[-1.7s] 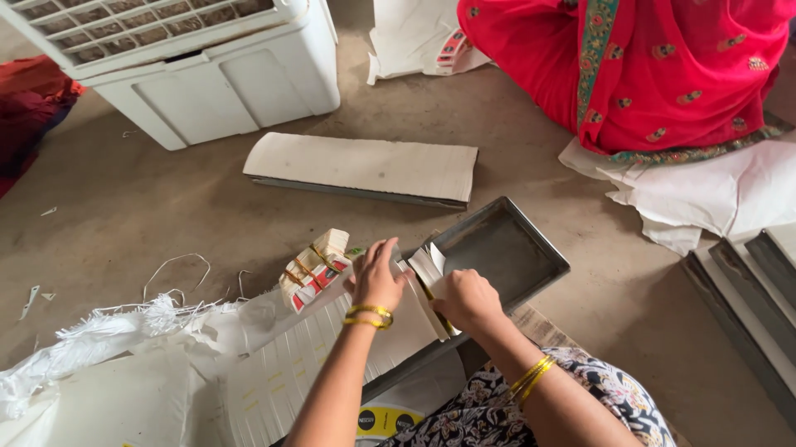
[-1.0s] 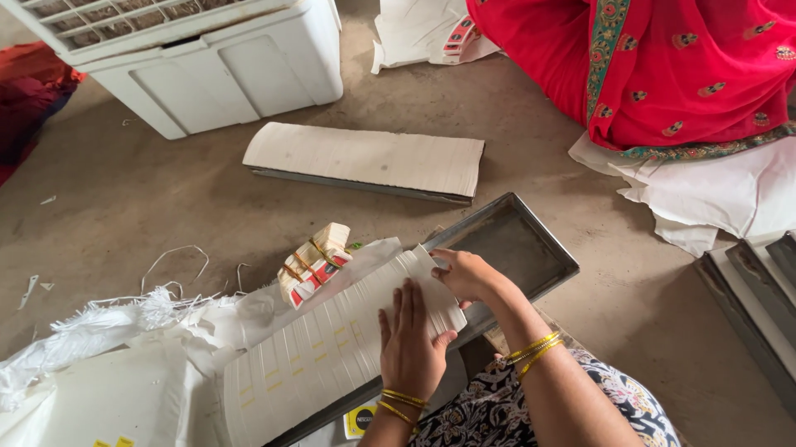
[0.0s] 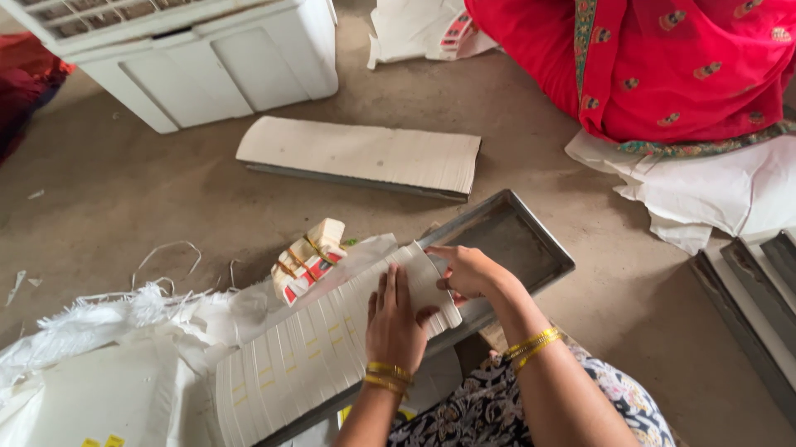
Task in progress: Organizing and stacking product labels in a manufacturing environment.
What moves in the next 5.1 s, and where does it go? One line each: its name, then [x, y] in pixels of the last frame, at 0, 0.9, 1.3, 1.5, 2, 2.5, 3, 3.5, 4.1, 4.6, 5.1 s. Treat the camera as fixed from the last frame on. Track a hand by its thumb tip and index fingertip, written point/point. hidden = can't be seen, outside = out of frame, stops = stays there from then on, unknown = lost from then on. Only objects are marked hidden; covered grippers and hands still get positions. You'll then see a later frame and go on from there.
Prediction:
left hand: [436, 306]/[398, 264] [453, 313]/[404, 266] [447, 336]/[416, 287] [444, 337]/[413, 286] [423, 348]/[417, 307] [424, 332]/[412, 297] [410, 300]/[371, 271] [335, 324]/[320, 304] outside outside outside
right hand: [440, 284]/[425, 248] [437, 286]/[421, 253] [435, 288]/[424, 268] [429, 283]/[426, 267] [446, 293]/[425, 265] [446, 295]/[430, 266] [441, 298]/[423, 275] [455, 292]/[436, 271] [460, 260]/[453, 259] [481, 228]/[485, 228] outside

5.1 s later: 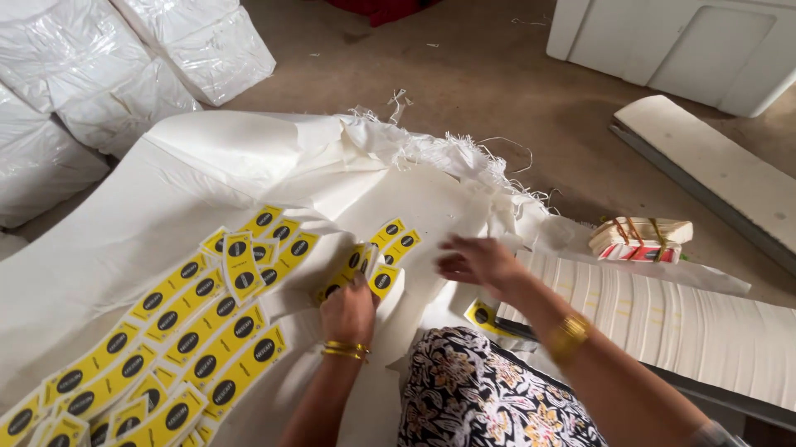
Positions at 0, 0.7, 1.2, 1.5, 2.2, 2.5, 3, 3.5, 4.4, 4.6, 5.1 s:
bundle of yellow labels: [358, 274] [354, 283] [347, 278] [354, 272] [589, 277] [622, 405] [667, 369] [639, 364] [650, 368] [653, 368] [750, 372]
left hand: [373, 294]/[360, 286] [287, 284]/[273, 249] [287, 288]/[286, 255] [284, 291]/[286, 253] [280, 295]/[275, 260] [527, 366]/[528, 334] [641, 374]/[625, 364] [605, 361]/[598, 351] [605, 358]/[602, 344] [606, 354]/[606, 340] [498, 284]/[498, 281]
right hand: [456, 239]/[443, 250] [362, 247]/[371, 251] [332, 231]/[346, 253] [364, 222]/[371, 244] [611, 213]/[626, 236] [613, 331]/[626, 359] [691, 362]/[660, 357] [660, 361]/[651, 357] [672, 352]/[645, 349] [669, 350]/[654, 351] [778, 337]/[744, 356]

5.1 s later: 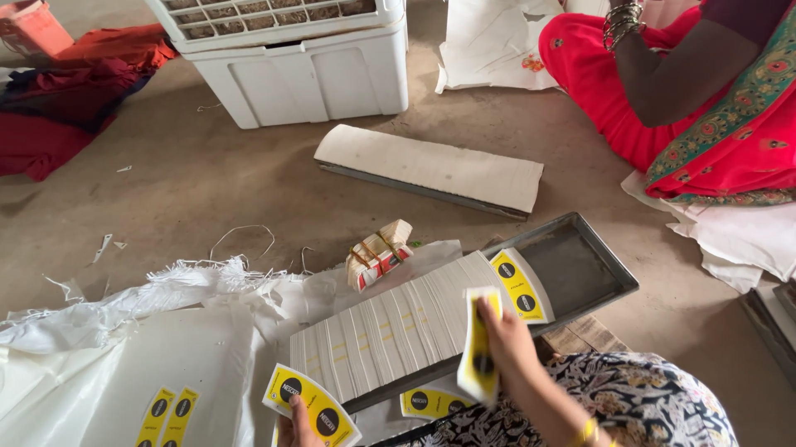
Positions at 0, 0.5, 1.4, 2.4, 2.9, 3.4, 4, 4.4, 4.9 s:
bundle of yellow labels: [481, 344] [405, 398] outside outside outside outside [495, 241] [626, 205] [604, 218]
left hand: [294, 396]/[299, 387] outside/[376, 433] outside outside outside outside [399, 318]/[385, 277] [528, 257]/[544, 242] [515, 256]/[520, 248]
right hand: [482, 301]/[479, 326] [404, 345]/[403, 339] outside outside outside outside [519, 278]/[512, 273] [638, 213]/[641, 217] [614, 221]/[618, 226]

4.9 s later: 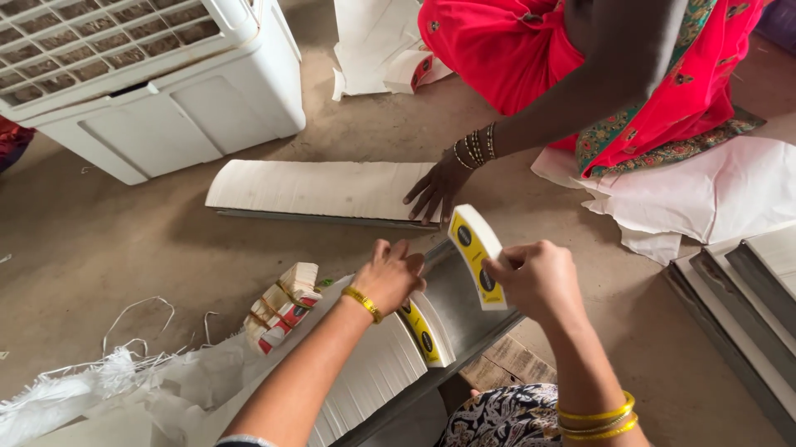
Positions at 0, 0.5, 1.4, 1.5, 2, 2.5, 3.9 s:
bundle of yellow labels: [479, 256] [420, 295] [424, 321] [424, 321] [426, 320] [428, 323] [422, 318]
left hand: [410, 300]/[415, 289] [392, 320]/[398, 310] [455, 371]/[406, 320] [454, 371]/[411, 316] [447, 362]/[401, 314] [435, 337]/[392, 299] [457, 379]/[436, 350]
right hand: [488, 260]/[497, 262] [435, 320]/[450, 316] [425, 307]/[414, 286] [428, 313]/[411, 289] [428, 305]/[419, 290] [432, 321]/[416, 287] [443, 316]/[413, 286]

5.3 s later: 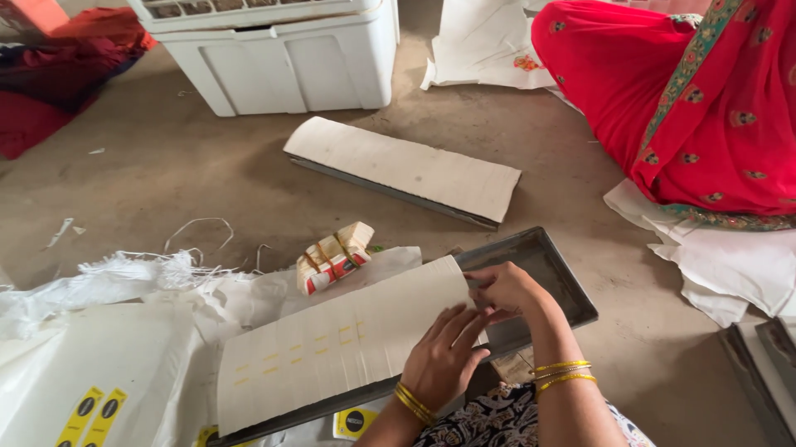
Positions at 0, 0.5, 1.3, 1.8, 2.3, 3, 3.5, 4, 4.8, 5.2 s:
bundle of yellow labels: [466, 296] [470, 293] [469, 295] [471, 302] [461, 296] [470, 310] [453, 309] stops
left hand: [486, 356]/[485, 311] [486, 354]/[491, 335] [450, 300]/[432, 262] [420, 323]/[403, 288] [304, 400]/[287, 370] outside outside outside outside outside
right hand: [477, 297]/[462, 275] [473, 291]/[463, 272] [473, 289]/[461, 274] [473, 297]/[463, 280] [479, 288]/[465, 273] [497, 298]/[490, 291] [498, 276]/[490, 276] [301, 370]/[294, 357] outside outside

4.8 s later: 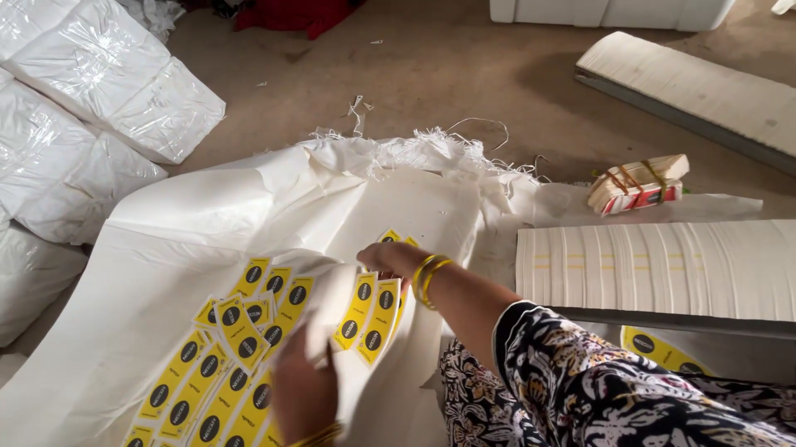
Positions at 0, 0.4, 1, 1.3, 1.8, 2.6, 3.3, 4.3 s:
bundle of yellow labels: [369, 313] [365, 305] [360, 306] [412, 221] [763, 399] outside outside [514, 432]
left hand: [328, 335]/[313, 318] [302, 341]/[276, 317] [305, 349]/[278, 322] [303, 350]/[274, 324] unknown
right hand: [357, 260]/[366, 277] [346, 263]/[362, 274] [356, 268]/[371, 289] [440, 185]/[439, 201] [685, 325]/[694, 333] [760, 345]/[774, 350] outside/[766, 346] [527, 420]/[495, 383]

